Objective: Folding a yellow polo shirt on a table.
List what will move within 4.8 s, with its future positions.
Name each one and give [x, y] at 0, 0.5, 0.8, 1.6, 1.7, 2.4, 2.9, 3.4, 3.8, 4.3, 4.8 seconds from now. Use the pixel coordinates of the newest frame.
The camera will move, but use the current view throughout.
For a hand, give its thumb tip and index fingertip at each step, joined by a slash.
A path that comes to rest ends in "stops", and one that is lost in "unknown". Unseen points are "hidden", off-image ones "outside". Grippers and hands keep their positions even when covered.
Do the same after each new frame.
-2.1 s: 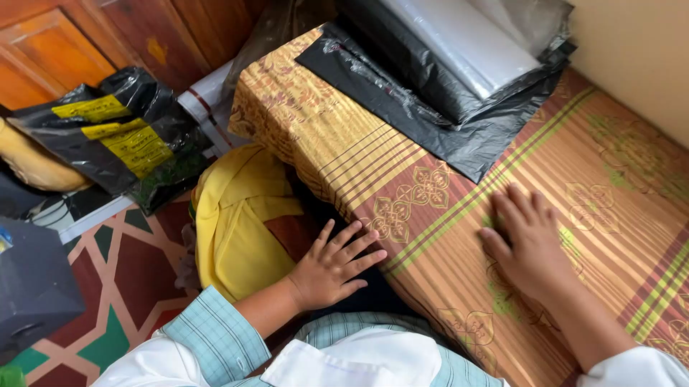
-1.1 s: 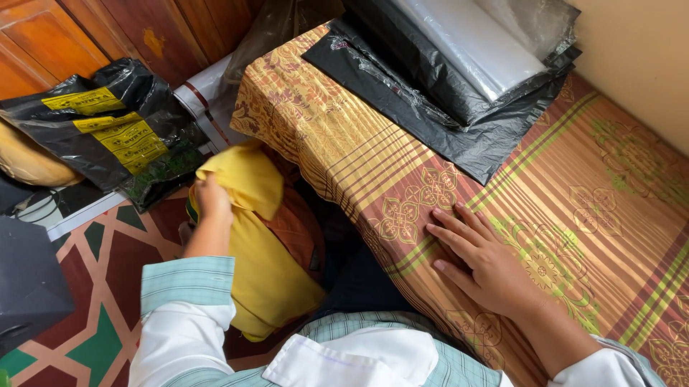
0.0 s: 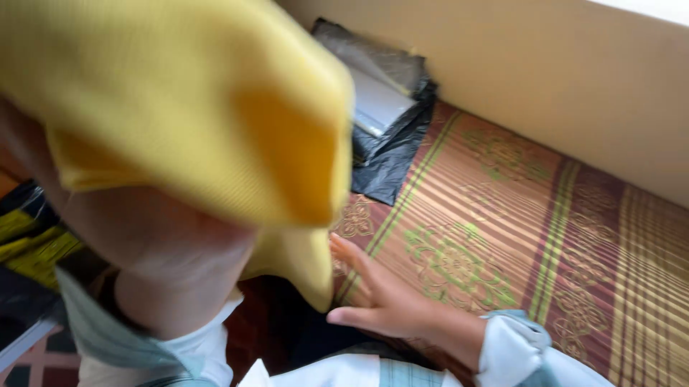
yellow polo shirt: [205, 118] [586, 160] [589, 177] [583, 204] [591, 201] [517, 237] [559, 234] [567, 226] [556, 216] [525, 227] [601, 225]
left hand: [53, 112]/[54, 43] outside [522, 83]/[520, 94] [511, 207]/[510, 199] [513, 203]/[508, 198] [481, 244]/[514, 215] [441, 171]/[432, 164] [447, 131]/[446, 140] [452, 147]/[460, 108] [424, 194]/[463, 191] [428, 272]/[448, 270]
right hand: [337, 315]/[331, 242] [582, 269]/[576, 232] outside [619, 255]/[616, 255] [633, 255]/[632, 255] outside outside outside outside outside/[684, 279] outside

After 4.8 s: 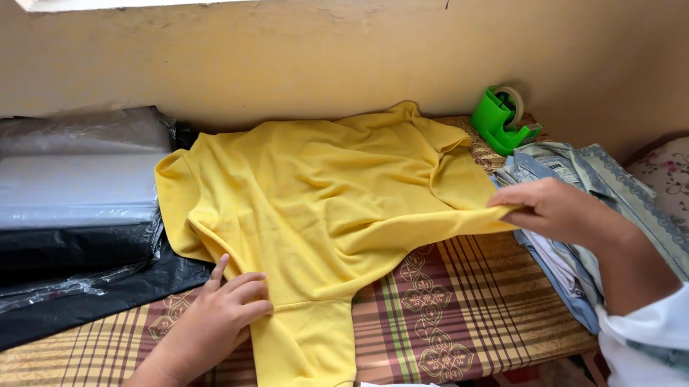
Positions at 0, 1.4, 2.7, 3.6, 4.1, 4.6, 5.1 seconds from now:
yellow polo shirt: [312, 215] [313, 231] [339, 214] [335, 243] [329, 259] [340, 231] [348, 239]
left hand: [255, 321]/[269, 305] [154, 256]/[158, 278] [171, 262]/[175, 242] [134, 273]/[138, 268] [157, 206]/[156, 201] [212, 148]/[207, 154] [252, 202]/[254, 194]
right hand: [510, 219]/[493, 208] [315, 297]/[302, 278] [244, 287]/[256, 257] outside [404, 161]/[408, 147] [423, 125]/[430, 125] [419, 137]/[425, 136]

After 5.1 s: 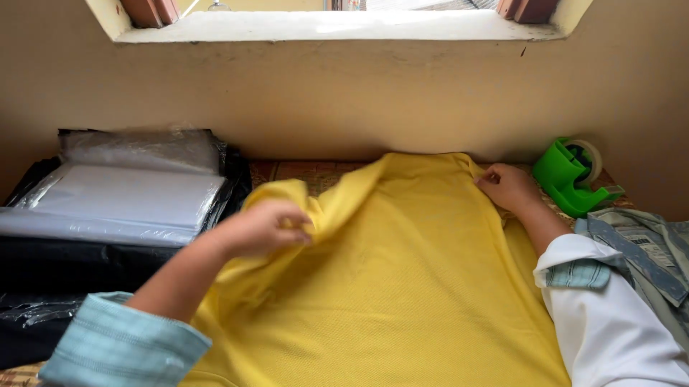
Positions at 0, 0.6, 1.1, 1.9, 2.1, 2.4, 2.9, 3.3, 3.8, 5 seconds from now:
yellow polo shirt: [393, 285] [391, 292] [378, 280] [388, 279] [386, 274] [384, 276] [380, 277] [378, 277] [376, 283] [374, 283]
left hand: [302, 238]/[305, 228] [331, 221]/[306, 212] [273, 152]/[271, 150] [287, 184]/[295, 138] [288, 184]/[293, 155] [276, 180]/[282, 169] [253, 193]/[237, 188] [245, 183]/[239, 189] [241, 220]/[232, 220] [241, 182]/[218, 173]
right hand: [479, 182]/[486, 181] [474, 202]/[488, 196] [487, 194]/[488, 195] [506, 209]/[506, 206] [517, 229]/[505, 205] [541, 185]/[532, 175] [507, 167]/[529, 141] [491, 179]/[504, 180] [488, 179]/[508, 157] [490, 178]/[510, 156]

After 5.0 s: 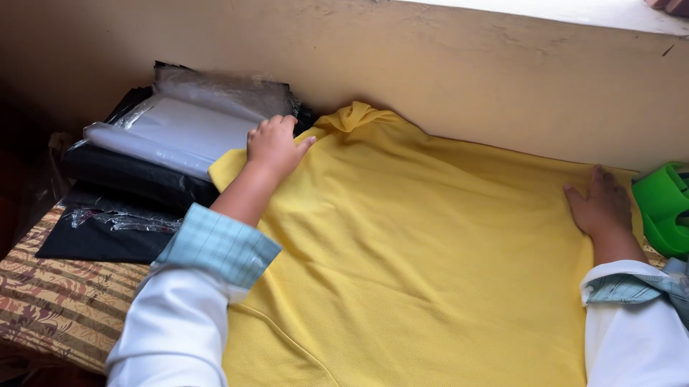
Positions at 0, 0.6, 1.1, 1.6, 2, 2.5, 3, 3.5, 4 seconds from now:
yellow polo shirt: [420, 263] [410, 260] [435, 255] [430, 261] [424, 257] [432, 259] [446, 273] stops
left hand: [311, 138]/[291, 124] [316, 143]/[313, 133] [353, 284]/[354, 232] [318, 278]/[319, 236] [289, 284]/[295, 246] [288, 288]/[294, 246] [293, 299]/[304, 269] [298, 332]/[312, 280] [295, 361]/[313, 316]
right hand: [569, 187]/[600, 168] [570, 187]/[600, 166] [487, 270]/[505, 224] [597, 298]/[608, 275] [638, 318]/[662, 323] [685, 352]/[672, 318] [614, 358]/[617, 308] outside/[644, 346] outside/[530, 334]

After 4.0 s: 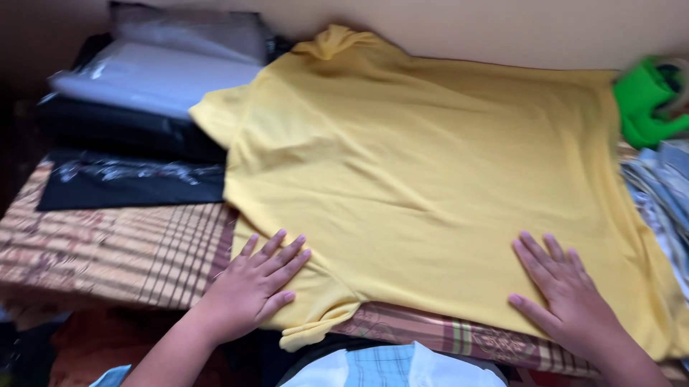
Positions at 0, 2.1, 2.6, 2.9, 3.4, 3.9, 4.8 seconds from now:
yellow polo shirt: [431, 193] [417, 210] [428, 165] [422, 158] [406, 132] [396, 135] [378, 121]
left hand: [294, 294]/[306, 250] [175, 275]/[201, 261] [209, 102]/[221, 101] [251, 112]/[253, 108] [230, 122]/[232, 123] [225, 119]/[231, 120] [223, 137]/[216, 126]

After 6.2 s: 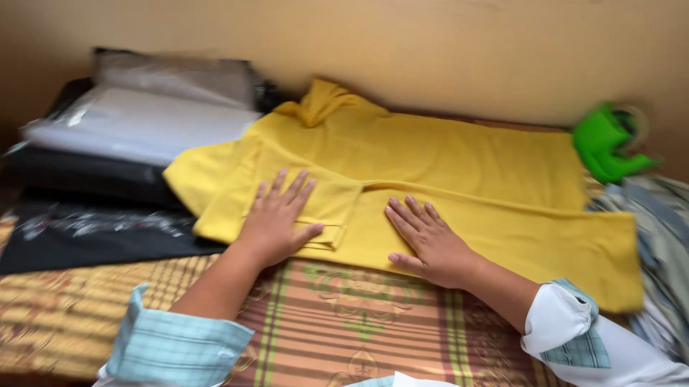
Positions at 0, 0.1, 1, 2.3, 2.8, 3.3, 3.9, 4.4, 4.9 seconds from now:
yellow polo shirt: [404, 188] [411, 191] [430, 193] [409, 197] [387, 223] [399, 245] [399, 245] [399, 245] [394, 228]
left hand: [324, 227]/[313, 184] [328, 225]/[317, 183] [223, 239]/[256, 202] unknown
right hand: [388, 262]/[387, 211] [426, 256]/[428, 211] [521, 291]/[542, 234] [529, 308]/[538, 247] [618, 314]/[580, 280] [568, 286]/[572, 241] [521, 270]/[547, 225] [508, 196]/[516, 165] [517, 163]/[518, 155]

